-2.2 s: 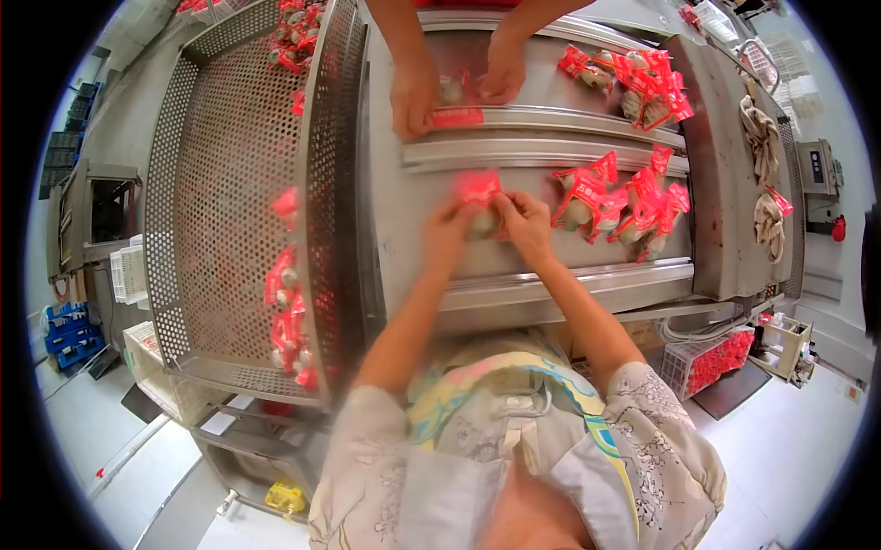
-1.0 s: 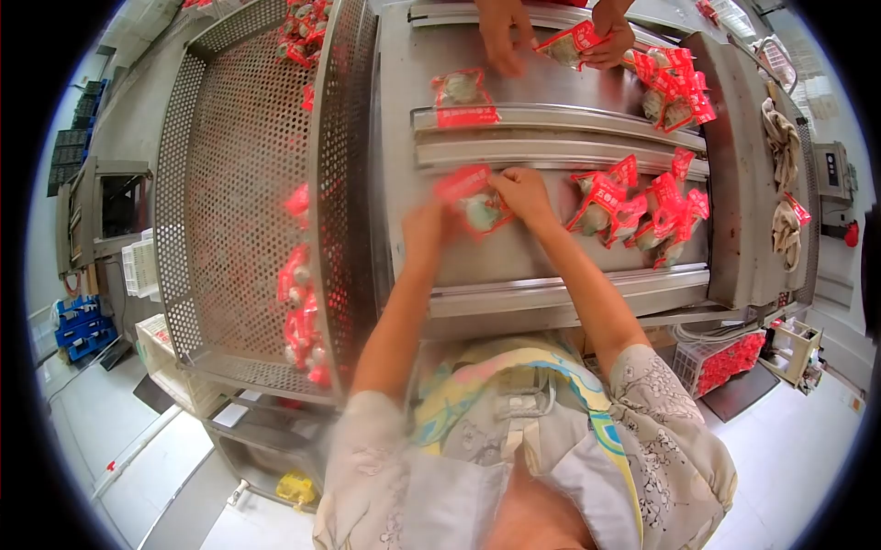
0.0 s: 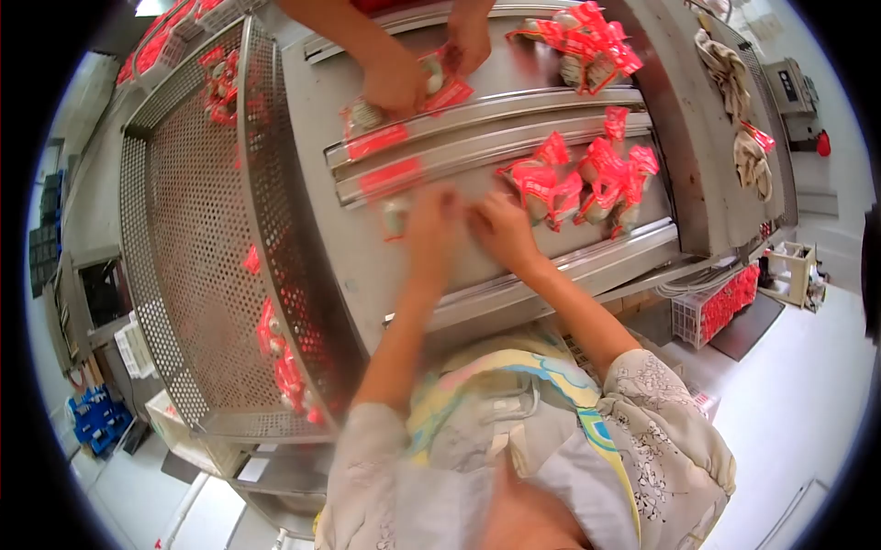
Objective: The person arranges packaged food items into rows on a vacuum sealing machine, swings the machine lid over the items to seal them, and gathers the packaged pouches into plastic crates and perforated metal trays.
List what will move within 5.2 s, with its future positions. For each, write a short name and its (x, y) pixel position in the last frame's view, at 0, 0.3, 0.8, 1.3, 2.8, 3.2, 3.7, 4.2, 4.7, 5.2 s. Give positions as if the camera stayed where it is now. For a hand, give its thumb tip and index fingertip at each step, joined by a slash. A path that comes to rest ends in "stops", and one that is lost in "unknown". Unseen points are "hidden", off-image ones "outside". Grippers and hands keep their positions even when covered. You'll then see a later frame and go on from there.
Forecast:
red and clear egg pouch: (530, 186) (552, 161) (506, 178) (483, 191) (476, 197) (479, 200) (478, 195) (468, 189) (454, 176) (456, 184)
red and clear egg pouch: hidden hidden hidden (558, 178) (558, 178) (558, 178) (558, 178) (558, 178) (558, 178) (550, 195)
left hand: (457, 201)/(451, 190) (546, 168)/(540, 146) (512, 189)/(501, 187) (476, 196)/(476, 187) (458, 202)/(465, 199) (453, 207)/(459, 212) (452, 203)/(459, 202) (488, 215)/(487, 184) (470, 209)/(468, 181) (397, 171)/(392, 156)
right hand: (473, 218)/(469, 201) (516, 221)/(510, 201) (530, 199)/(545, 177) (497, 177)/(494, 180) (490, 171)/(485, 178) (487, 172)/(488, 182) (485, 163)/(489, 172) (489, 152)/(496, 148) (467, 141)/(476, 137) (555, 170)/(560, 159)

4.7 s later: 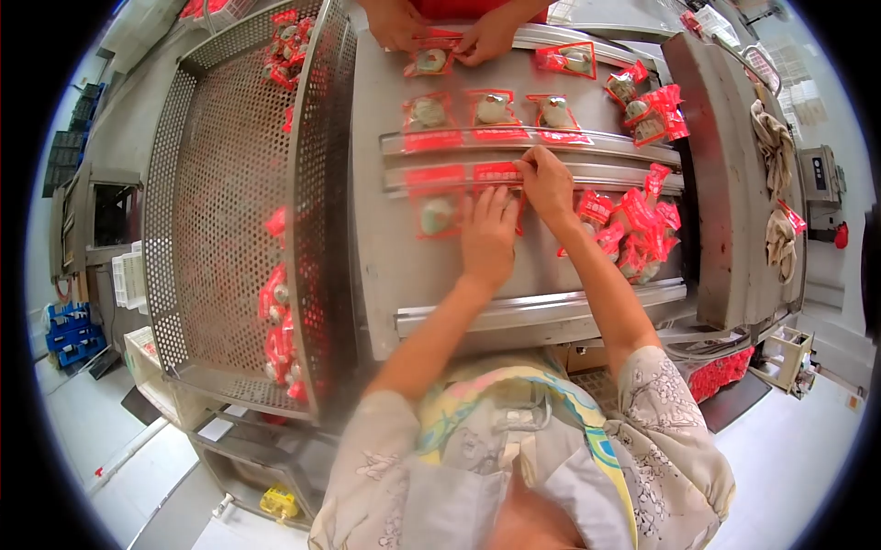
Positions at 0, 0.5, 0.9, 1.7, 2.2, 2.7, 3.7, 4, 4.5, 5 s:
red and clear egg pouch: (589, 216) (582, 231) (536, 257) (502, 310) (435, 279) (437, 290) stops
red and clear egg pouch: (608, 241) (608, 241) (608, 241) (608, 241) (608, 241) (608, 241) (523, 296) (524, 303) (508, 277) (500, 272)
left hand: (507, 227)/(512, 200) (448, 173)/(447, 158) (515, 266)/(520, 287) (495, 319)/(498, 315) (414, 297)/(408, 284) (413, 302)/(409, 293) (516, 299)/(505, 292) (523, 310)/(520, 305) (484, 304)/(480, 280) (479, 302)/(471, 267)
right hand: (518, 163)/(527, 161) (592, 210)/(599, 200) (548, 266)/(561, 267) (515, 313)/(514, 320) (458, 285)/(467, 284) (462, 305)/(471, 300) (550, 302)/(550, 307) (540, 313)/(540, 329) (530, 291)/(535, 298) (520, 290)/(529, 285)

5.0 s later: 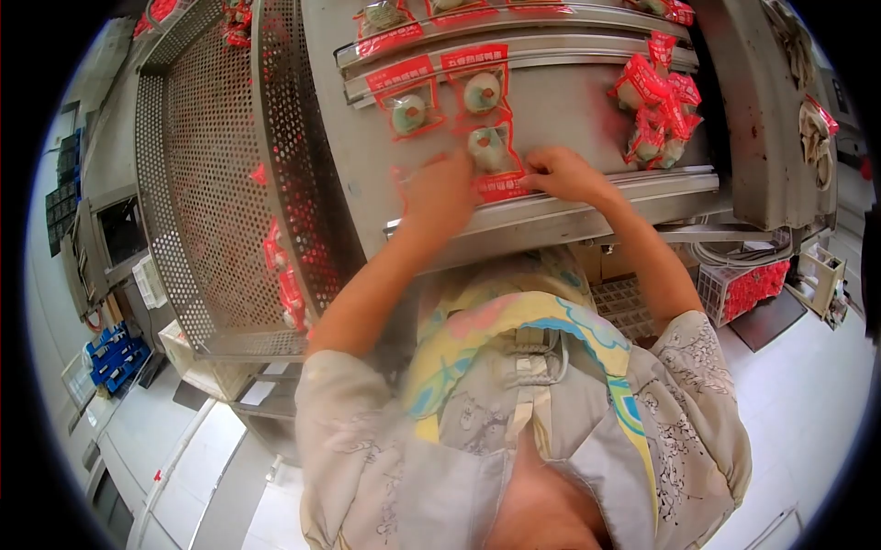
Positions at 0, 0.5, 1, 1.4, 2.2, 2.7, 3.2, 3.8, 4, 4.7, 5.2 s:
red and clear egg pouch: (493, 159) (497, 167) (499, 176) (501, 181) (490, 177) stops
red and clear egg pouch: (646, 142) (646, 142) (646, 142) (650, 140) (617, 161) (585, 171) (563, 156) (552, 145) (553, 149) (554, 165) (557, 165)
left hand: (476, 199)/(460, 161) (470, 192)/(462, 150) (499, 208)/(499, 179) (538, 222)/(541, 202) (623, 159)/(627, 166) (592, 171)/(590, 174) (549, 164)/(540, 164) (546, 174)/(533, 145) (551, 179)/(534, 150) (543, 172)/(535, 159) (572, 202)/(579, 194)
right hand: (523, 180)/(533, 175) (526, 181)/(535, 179) (577, 154)/(588, 136) (653, 133)/(666, 122) (657, 154)/(647, 190) (616, 169)/(615, 184) (601, 167)/(611, 173) (583, 169)/(597, 164) (590, 176)/(601, 169) (591, 177)/(595, 171) (587, 176)/(591, 171)

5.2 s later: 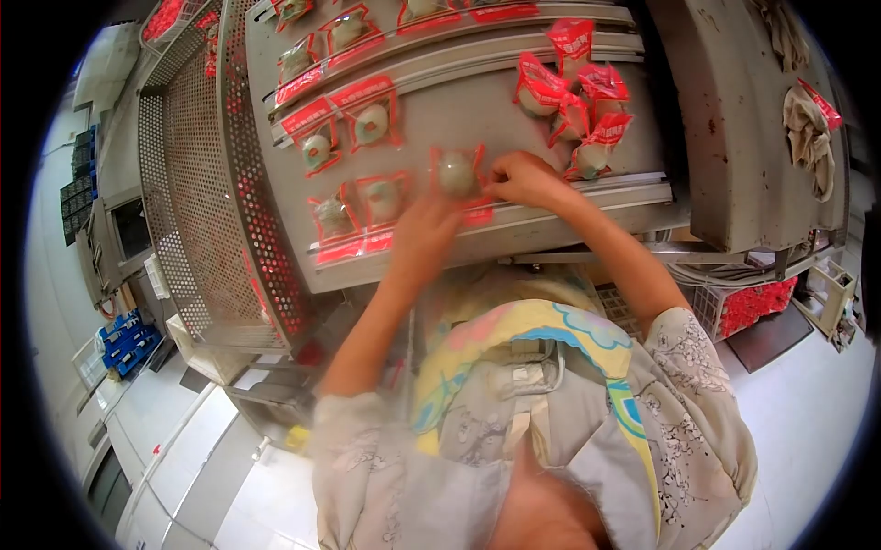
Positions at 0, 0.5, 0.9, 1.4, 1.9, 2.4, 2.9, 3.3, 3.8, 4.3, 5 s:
red and clear egg pouch: (540, 87) (540, 87) (542, 91) (443, 111) (465, 117) (443, 100) (427, 93) stops
red and clear egg pouch: (571, 47) (571, 47) (571, 47) (571, 47) (571, 47) (571, 47) (571, 47) (571, 47) (536, 70) (521, 77) (525, 90)
left hand: (454, 227)/(458, 219) (473, 221)/(476, 211) (520, 82)/(520, 71) (413, 93)/(421, 94) (429, 114)/(434, 120) (439, 118)/(404, 91) (442, 125)/(438, 89) (511, 94)/(503, 65) (542, 78)/(505, 58) (494, 78)/(494, 85) (492, 86)/(497, 94)
right hand: (486, 196)/(496, 188) (500, 182)/(505, 174) (525, 166)/(528, 158) (464, 96)/(462, 103) (470, 80)/(486, 92) (476, 76)/(476, 84) (438, 50)/(447, 45) (592, 12)/(601, 7) (550, 63)/(551, 72) (540, 64)/(540, 79) (536, 64)/(541, 81)

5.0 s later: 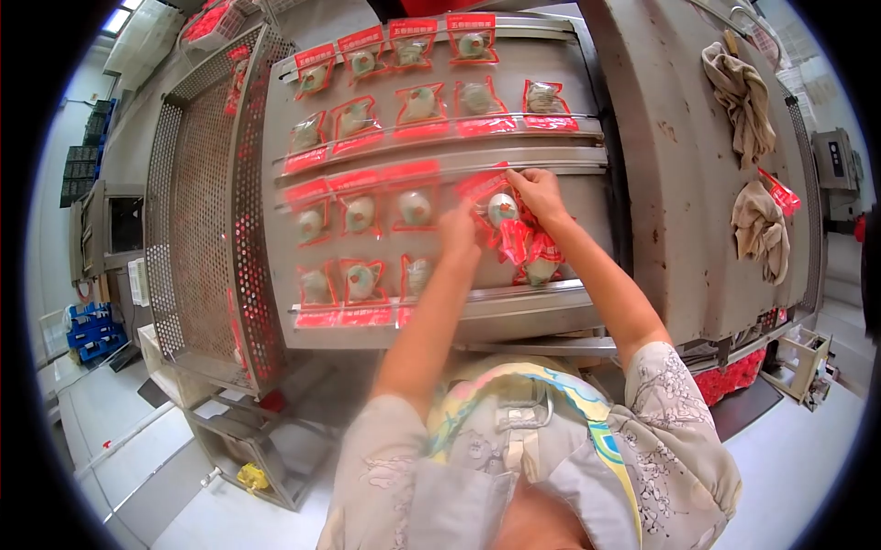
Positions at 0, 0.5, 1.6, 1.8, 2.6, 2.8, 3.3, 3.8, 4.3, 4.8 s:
red and clear egg pouch: (494, 199) (482, 187) stops
red and clear egg pouch: hidden hidden (577, 191) (563, 189) (561, 187) (561, 183) (552, 182) (549, 188) (548, 203) (540, 186)
left hand: (466, 193)/(470, 200) (488, 219)/(493, 194) (566, 230)/(545, 187) (559, 203)/(550, 184) (540, 178)/(533, 174) (544, 180)/(535, 179) (539, 184)/(531, 190) (539, 179)/(541, 178) (527, 193)/(534, 200) (531, 199)/(513, 183)
right hand: (507, 176)/(510, 191) (501, 166)/(513, 162) (581, 194)/(582, 191) (572, 196)/(573, 191) (583, 177)/(578, 180) (587, 175)/(593, 170) (596, 170)/(595, 165) (570, 184)/(566, 187) (568, 191)/(569, 196) (566, 174)/(563, 176)

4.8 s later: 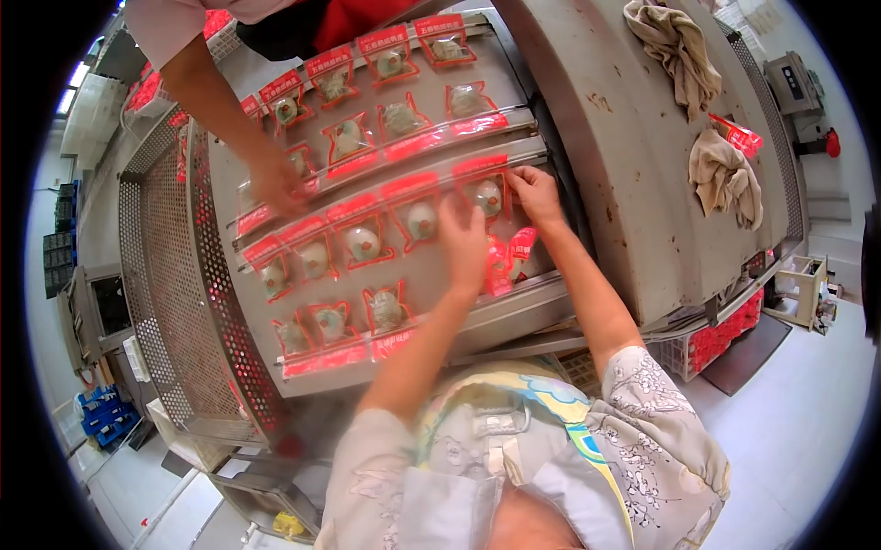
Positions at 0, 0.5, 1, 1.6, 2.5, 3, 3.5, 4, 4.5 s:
red and clear egg pouch: (497, 268) (477, 280) (462, 315) (456, 321) (438, 282) (440, 285) (445, 298) stops
red and clear egg pouch: (520, 253) (520, 253) (520, 253) (520, 253) (520, 253) (520, 253) (484, 250) (515, 270) (523, 289)
left hand: (472, 208)/(453, 196) (454, 274)/(458, 255) (454, 300)/(435, 291) (452, 324)/(448, 323) (424, 303)/(411, 288) (427, 305)/(407, 283) (451, 326)/(447, 310) (488, 285)/(495, 300) (520, 300)/(511, 302)
right hand: (506, 172)/(503, 175) (499, 172)/(511, 167) (480, 294)/(485, 319) (461, 308)/(477, 322) (467, 289)/(477, 281) (470, 289)/(476, 281) (474, 248)/(483, 221) (524, 285)/(533, 278) (544, 279)/(545, 294)

